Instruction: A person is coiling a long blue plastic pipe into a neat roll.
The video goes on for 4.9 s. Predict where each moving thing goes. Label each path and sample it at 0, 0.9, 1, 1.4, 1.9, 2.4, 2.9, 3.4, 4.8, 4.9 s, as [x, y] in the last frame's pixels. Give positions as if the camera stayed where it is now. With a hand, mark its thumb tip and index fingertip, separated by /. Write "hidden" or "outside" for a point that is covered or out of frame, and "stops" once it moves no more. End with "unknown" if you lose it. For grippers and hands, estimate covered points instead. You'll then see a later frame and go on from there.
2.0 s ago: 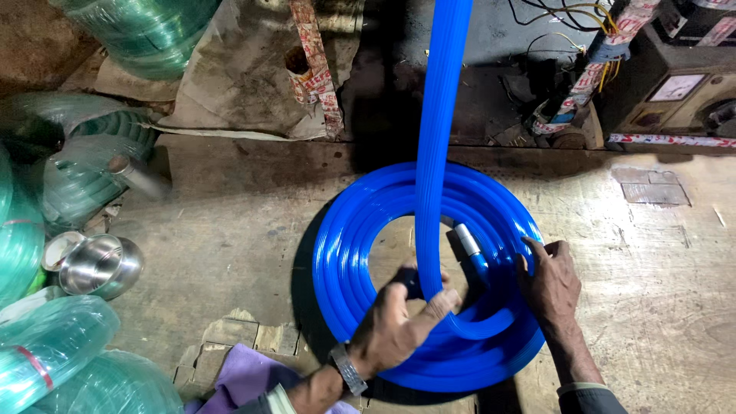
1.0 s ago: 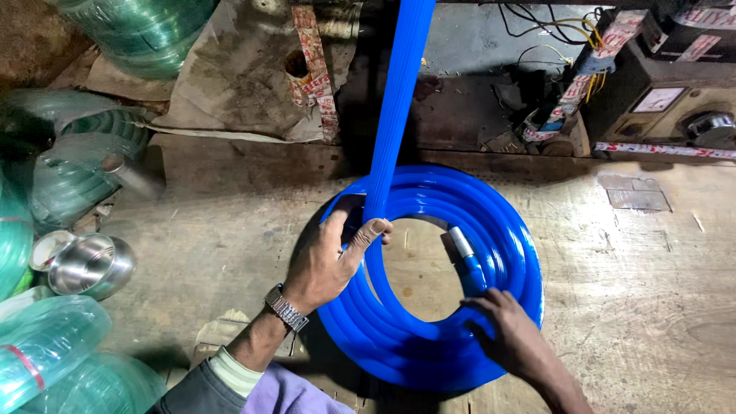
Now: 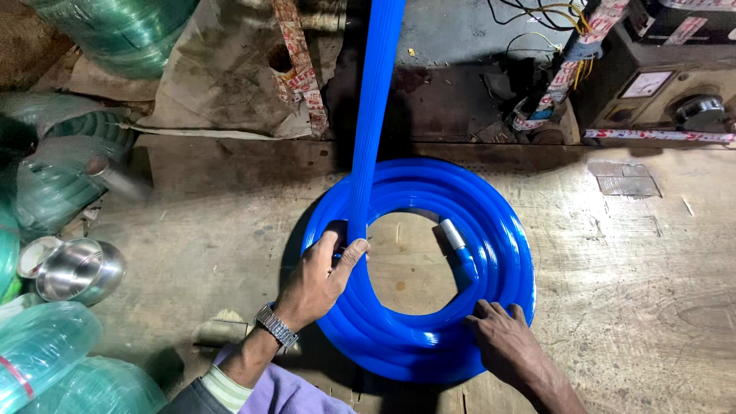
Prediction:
left hand: [363, 246]/[351, 260] [346, 252]/[343, 253] [348, 254]/[340, 252] [345, 257]/[334, 270] [341, 256]/[339, 266] [349, 230]/[333, 212] [343, 240]/[332, 229] [340, 239]/[327, 228] [343, 230]/[337, 205] [342, 231]/[336, 206]
right hand: [486, 332]/[469, 334] [455, 352]/[448, 345] [452, 351]/[444, 340] [454, 353]/[445, 338] [421, 355]/[418, 337] [416, 358]/[409, 338] [417, 359]/[408, 341] [391, 357]/[390, 331] [377, 346]/[382, 326] [379, 348]/[383, 329]

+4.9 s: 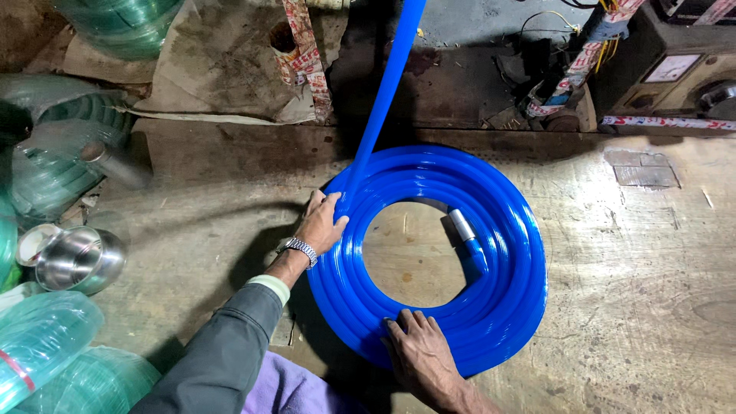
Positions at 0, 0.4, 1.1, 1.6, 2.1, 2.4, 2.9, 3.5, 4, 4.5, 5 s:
left hand: [346, 219]/[339, 193] [348, 218]/[338, 185] [344, 220]/[351, 199] [344, 216]/[350, 199] [348, 207]/[355, 193] [351, 210]/[361, 199] [349, 214]/[357, 200] [349, 261]/[346, 230] [347, 262]/[344, 232] [349, 309]/[362, 302] [351, 280]/[367, 282]
right hand: [384, 339]/[388, 320] [365, 322]/[369, 295] [392, 236]/[393, 224] [433, 5]/outside [508, 77]/[525, 62] [530, 99]/[550, 83] [505, 134]/[531, 126] [499, 158]/[525, 155] [497, 170]/[523, 167] [498, 179]/[524, 179] [501, 188]/[526, 184]

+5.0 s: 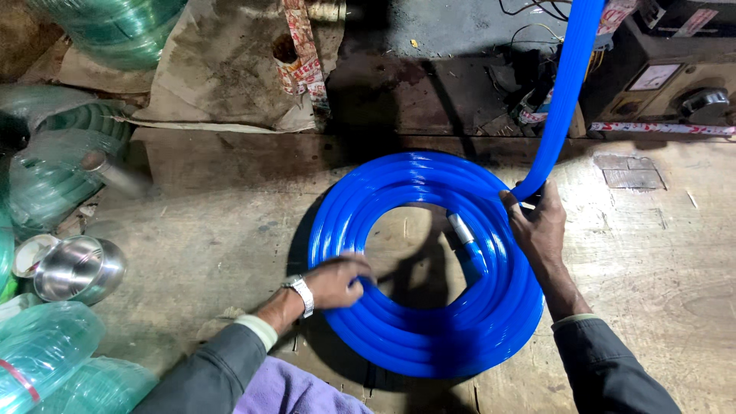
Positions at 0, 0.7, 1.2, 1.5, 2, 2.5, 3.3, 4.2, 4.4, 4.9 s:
long blue plastic pipe: [422, 179] [422, 180] [442, 184] [476, 200] [459, 190] [433, 184] [421, 180] [414, 179] stops
left hand: [357, 284]/[372, 286] [347, 230]/[351, 216] [436, 173]/[433, 145] [536, 124]/[512, 41] [472, 142]/[483, 121] [404, 171]/[437, 160] [462, 262]/[456, 241] [445, 273]/[458, 257] [441, 269]/[453, 249] [429, 280]/[445, 281]
right hand: [502, 192]/[525, 187] [522, 206]/[537, 193] [518, 226]/[532, 213] [502, 242]/[510, 226] [501, 251]/[503, 224] [509, 237]/[512, 220] [498, 237]/[509, 226] [495, 247]/[510, 231] [495, 246]/[510, 231] [501, 244]/[511, 233]

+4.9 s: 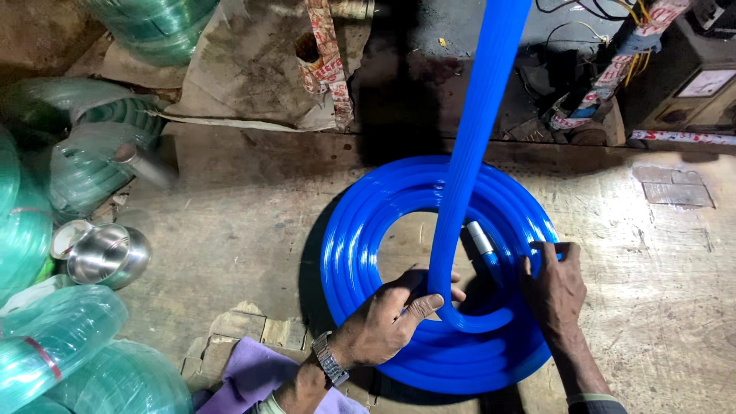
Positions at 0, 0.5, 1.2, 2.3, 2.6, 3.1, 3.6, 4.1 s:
left hand: [441, 295]/[458, 297] [425, 303]/[440, 290] [406, 278]/[405, 253] [367, 243]/[380, 238] [365, 245]/[377, 242] [362, 248]/[372, 244] [358, 245]/[365, 252] [359, 246]/[364, 253]
right hand: [524, 257]/[536, 247] [504, 303]/[492, 278] [483, 327]/[467, 314] [489, 332]/[477, 327] [494, 334]/[480, 332] [457, 345]/[452, 338] [457, 346]/[452, 340] [418, 345]/[418, 320]

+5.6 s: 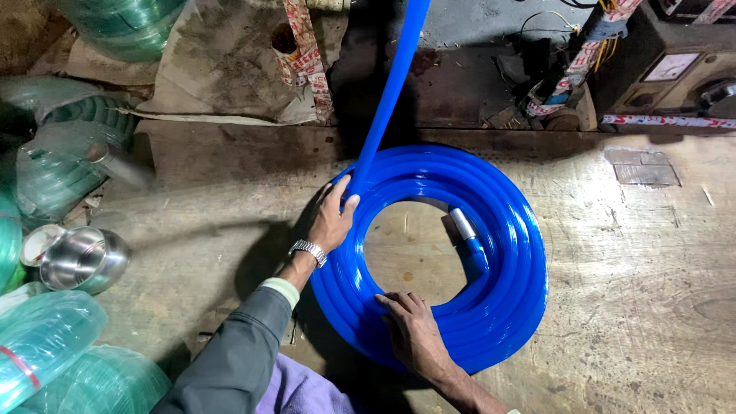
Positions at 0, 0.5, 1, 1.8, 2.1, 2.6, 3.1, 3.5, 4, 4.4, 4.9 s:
left hand: [355, 195]/[348, 174] [362, 213]/[354, 179] [359, 214]/[355, 181] [357, 218]/[363, 205] [357, 223]/[363, 204] [356, 219]/[367, 205] [351, 226]/[360, 220] [358, 227]/[364, 209] [353, 242]/[358, 226] [355, 251]/[355, 235] [355, 246]/[354, 234]
right hand: [384, 315]/[375, 298] [382, 318]/[377, 296] [387, 317]/[377, 294] [428, 27]/outside [436, 25]/outside [532, 66]/[543, 52] [522, 126]/[541, 123] [521, 145]/[548, 141] [505, 167]/[536, 163] [509, 173]/[539, 175] [510, 187]/[538, 190]

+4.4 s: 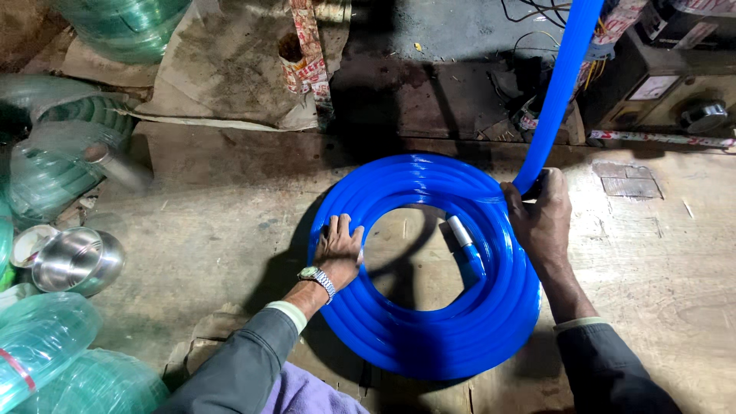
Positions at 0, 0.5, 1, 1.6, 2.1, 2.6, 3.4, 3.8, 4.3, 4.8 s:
long blue plastic pipe: [419, 181] [420, 182] [452, 190] [488, 213] [486, 210] [487, 216] [440, 182] [438, 180] [443, 180] [436, 180]
left hand: [355, 255]/[356, 239] [355, 250]/[354, 238] [465, 152]/[461, 118] [563, 137]/[551, 121] [541, 174]/[552, 171] [505, 204]/[520, 213] [454, 258]/[483, 267] [489, 194]/[485, 179] [411, 177]/[435, 172] [406, 202]/[424, 196]
right hand: [507, 182]/[535, 184] [508, 195]/[535, 198] [498, 215]/[530, 217] [496, 257]/[511, 237] [504, 252]/[511, 230] [521, 254]/[506, 236] [507, 251]/[507, 244] [503, 253]/[503, 243] [506, 238]/[510, 232] [497, 249]/[512, 239]

